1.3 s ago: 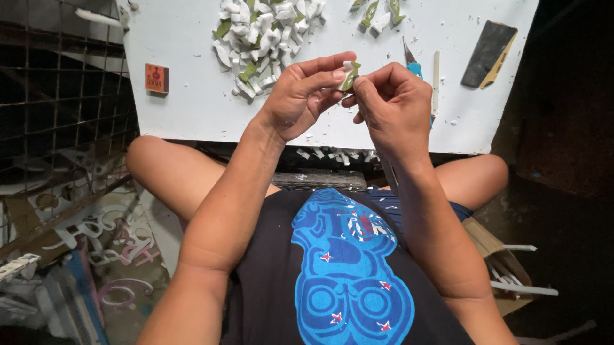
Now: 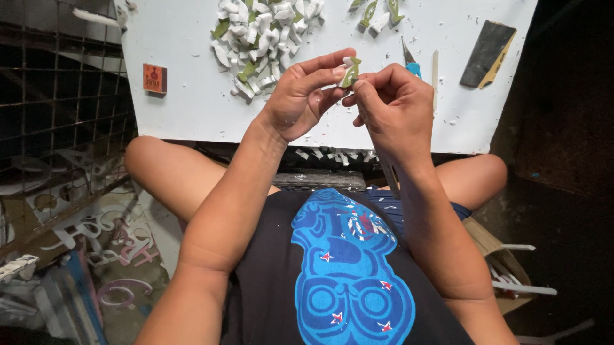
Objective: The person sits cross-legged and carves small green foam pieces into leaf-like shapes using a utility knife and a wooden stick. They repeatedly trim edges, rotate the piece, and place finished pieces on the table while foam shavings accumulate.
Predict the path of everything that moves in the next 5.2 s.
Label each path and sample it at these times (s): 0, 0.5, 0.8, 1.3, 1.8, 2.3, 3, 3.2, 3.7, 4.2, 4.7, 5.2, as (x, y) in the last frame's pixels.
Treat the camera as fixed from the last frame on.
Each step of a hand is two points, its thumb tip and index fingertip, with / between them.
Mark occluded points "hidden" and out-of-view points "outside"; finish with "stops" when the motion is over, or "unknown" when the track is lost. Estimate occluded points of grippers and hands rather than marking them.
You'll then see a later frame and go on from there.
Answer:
small green and white foam piece: (350, 73) (352, 75) (353, 75) (348, 76) (356, 74) (359, 75) (353, 80) (354, 80) (353, 82) stops
long flat wooden sanding stick: (380, 151) (381, 154) (381, 152) (383, 143) (383, 133) (385, 128) (388, 136) (387, 138) (388, 142) (387, 145) (387, 148) (388, 143)
left hand: (337, 74)/(351, 53) (340, 77)/(353, 55) (340, 77)/(352, 56) (337, 82)/(350, 52) (353, 86)/(350, 62) (342, 72)/(346, 75) (341, 78)/(357, 66) (341, 79)/(356, 66) (343, 80)/(356, 68) stops
right hand: (356, 83)/(361, 91) (357, 83)/(360, 91) (357, 84)/(358, 91) (368, 85)/(374, 91) (388, 74)/(387, 82) (383, 69)/(386, 76) (371, 74)/(373, 83) (367, 75)/(369, 85) (366, 76)/(368, 87) (365, 78)/(367, 89) stops

